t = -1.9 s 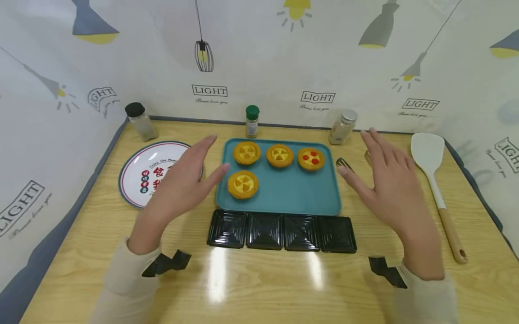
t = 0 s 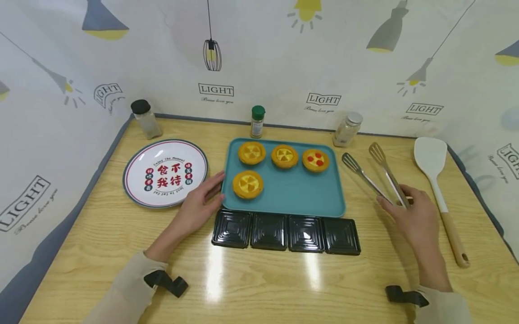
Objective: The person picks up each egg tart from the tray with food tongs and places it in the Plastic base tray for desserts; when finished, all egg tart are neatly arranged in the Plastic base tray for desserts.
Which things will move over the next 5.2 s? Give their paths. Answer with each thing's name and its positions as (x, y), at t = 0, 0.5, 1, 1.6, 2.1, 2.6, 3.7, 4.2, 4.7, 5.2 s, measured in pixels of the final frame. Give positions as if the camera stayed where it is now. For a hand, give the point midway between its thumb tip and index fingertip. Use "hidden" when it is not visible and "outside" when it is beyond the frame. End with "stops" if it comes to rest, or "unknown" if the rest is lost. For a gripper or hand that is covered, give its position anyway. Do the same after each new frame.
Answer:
metal food tongs: (381, 180) (355, 171) (343, 173) (342, 175) (343, 175) (346, 171) (274, 223) stops
egg tart with red berries: (315, 161) (315, 161) (315, 161) (316, 160) (316, 160) (319, 153) (235, 221) (232, 224) stops
right hand: (382, 190) (358, 181) (348, 183) (347, 185) (347, 184) (353, 182) (290, 225) stops

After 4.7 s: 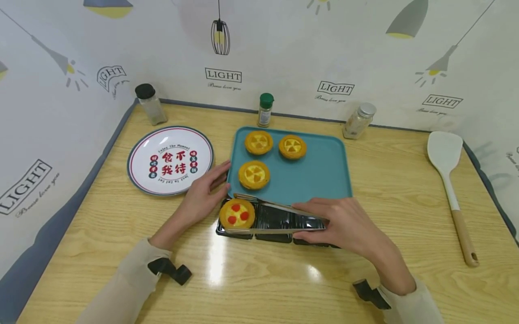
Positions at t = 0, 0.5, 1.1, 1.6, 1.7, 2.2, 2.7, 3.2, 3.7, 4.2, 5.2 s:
metal food tongs: (278, 218) (281, 216) (323, 153) (321, 159) (320, 160) (318, 163) (318, 163) (321, 160) (337, 180) (324, 224) (321, 229)
egg tart with yellow fruit: (293, 147) (293, 147) (293, 147) (293, 147) (293, 147) (293, 147) (293, 147) (293, 142) (292, 160) (278, 213) (277, 221)
right hand: (293, 220) (296, 218) (330, 165) (329, 169) (328, 169) (327, 171) (327, 171) (329, 170) (349, 191) (342, 229) (337, 232)

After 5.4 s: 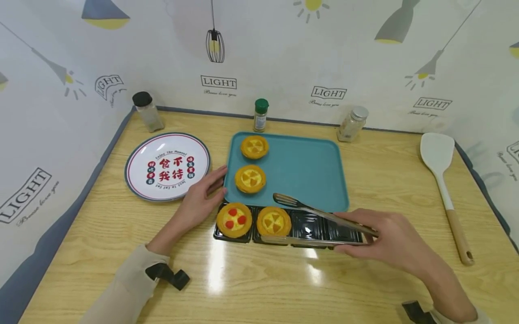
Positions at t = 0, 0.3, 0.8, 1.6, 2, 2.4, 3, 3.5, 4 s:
metal food tongs: (318, 227) (309, 178) (280, 155) (277, 160) (277, 158) (289, 153) (362, 216) (357, 238) (358, 239)
egg tart with yellow fruit: (255, 147) (255, 147) (255, 147) (255, 146) (254, 145) (261, 136) (311, 195) (308, 224) (310, 225)
right hand: (333, 229) (320, 190) (291, 165) (286, 169) (286, 167) (300, 165) (372, 221) (368, 244) (369, 245)

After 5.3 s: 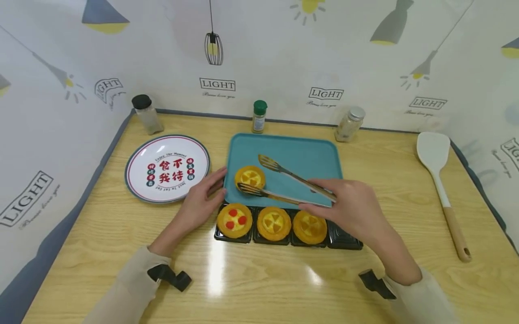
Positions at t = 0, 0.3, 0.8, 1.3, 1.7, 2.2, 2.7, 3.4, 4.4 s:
metal food tongs: (290, 187) (283, 186) (282, 188) (281, 188) (321, 179) (400, 224) (400, 245) (407, 191) (384, 179)
egg tart with yellow fruit: (250, 179) (250, 179) (250, 179) (250, 177) (281, 165) (345, 200) (346, 226) stops
right hand: (303, 195) (292, 193) (291, 194) (291, 192) (333, 190) (412, 230) (411, 250) (414, 207) (388, 191)

